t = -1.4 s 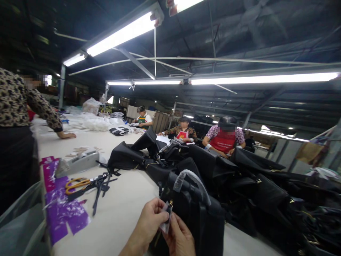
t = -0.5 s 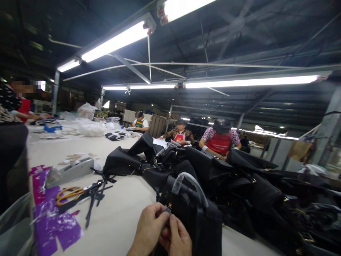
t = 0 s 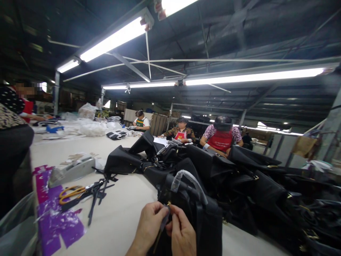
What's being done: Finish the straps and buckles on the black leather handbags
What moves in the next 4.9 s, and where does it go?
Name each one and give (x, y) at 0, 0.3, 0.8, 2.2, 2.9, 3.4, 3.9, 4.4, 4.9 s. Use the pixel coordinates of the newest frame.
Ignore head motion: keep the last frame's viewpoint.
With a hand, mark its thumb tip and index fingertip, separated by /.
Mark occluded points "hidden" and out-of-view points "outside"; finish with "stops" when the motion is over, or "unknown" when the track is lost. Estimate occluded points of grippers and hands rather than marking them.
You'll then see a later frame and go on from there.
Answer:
black leather handbag with plastic-wrapped handle: (191, 217) (191, 218) (189, 219) (188, 225) stops
left hand: (167, 209)/(167, 218) (166, 208)/(166, 218) (162, 210)/(162, 216) (161, 215)/(165, 223) (164, 216)/(160, 225) (162, 214)/(160, 223) (162, 216)/(165, 224) (166, 225)/(174, 222) (169, 213)/(167, 229)
right hand: (172, 210)/(169, 207) (169, 210)/(165, 215) (167, 208)/(165, 214) (167, 212)/(165, 217) (167, 214)/(166, 221) (167, 210)/(164, 216) (168, 210)/(165, 220) (169, 210)/(167, 221) (170, 209)/(167, 223)

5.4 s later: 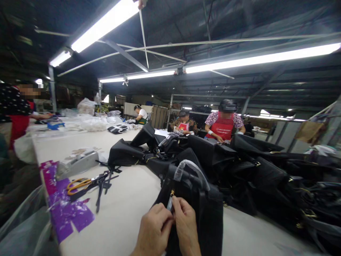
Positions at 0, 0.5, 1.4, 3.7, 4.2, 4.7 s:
left hand: (167, 212)/(169, 222) (175, 200)/(171, 210) (174, 200)/(171, 206) unknown
right hand: (173, 195)/(171, 208) (174, 196)/(170, 208) (175, 201)/(171, 196) unknown

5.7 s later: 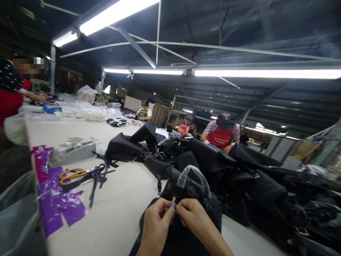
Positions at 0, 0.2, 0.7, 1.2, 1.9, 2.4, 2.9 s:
left hand: (174, 207)/(176, 210) (175, 208)/(174, 210) (173, 204)/(172, 207) (170, 211)/(167, 204) (166, 206)/(169, 217) (167, 215)/(175, 208) (171, 208)/(171, 211)
right hand: (178, 205)/(181, 220) (175, 204)/(177, 220) (178, 203)/(177, 211) (175, 202)/(175, 214) (172, 203)/(174, 214) (176, 202)/(176, 216) (172, 207)/(167, 209)

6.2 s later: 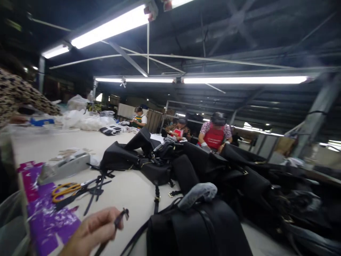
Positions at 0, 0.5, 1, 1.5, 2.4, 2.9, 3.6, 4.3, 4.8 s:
black leather handbag with plastic-wrapped handle: hidden hidden (212, 255) (209, 245) (202, 236) (212, 240) outside outside outside
thin black strap with gold buckle: (114, 228) hidden hidden hidden (213, 208) (219, 206) (220, 209) (223, 221) (228, 238)

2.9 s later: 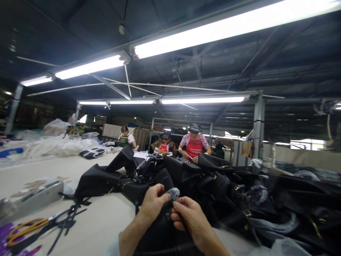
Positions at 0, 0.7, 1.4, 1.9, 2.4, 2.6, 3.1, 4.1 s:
black leather handbag with plastic-wrapped handle: (165, 235) (168, 248) (162, 248) stops
thin black strap with gold buckle: (176, 207) (172, 207) (177, 218) (180, 231) (178, 233) (177, 234) (178, 231) (180, 236)
left hand: (170, 195)/(166, 197) (164, 208)/(170, 210) (175, 230)/(175, 227) (183, 235)/(181, 229) (175, 241)/(182, 238) (174, 242)/(179, 240) (175, 247)/(181, 234) (179, 248)/(177, 247)
right hand: (169, 202)/(175, 205) (172, 202)/(170, 211) (179, 211)/(179, 222) (180, 240)/(179, 245) (179, 238)/(180, 247) (179, 239)/(181, 247) (176, 232)/(182, 244) (178, 237)/(183, 249)

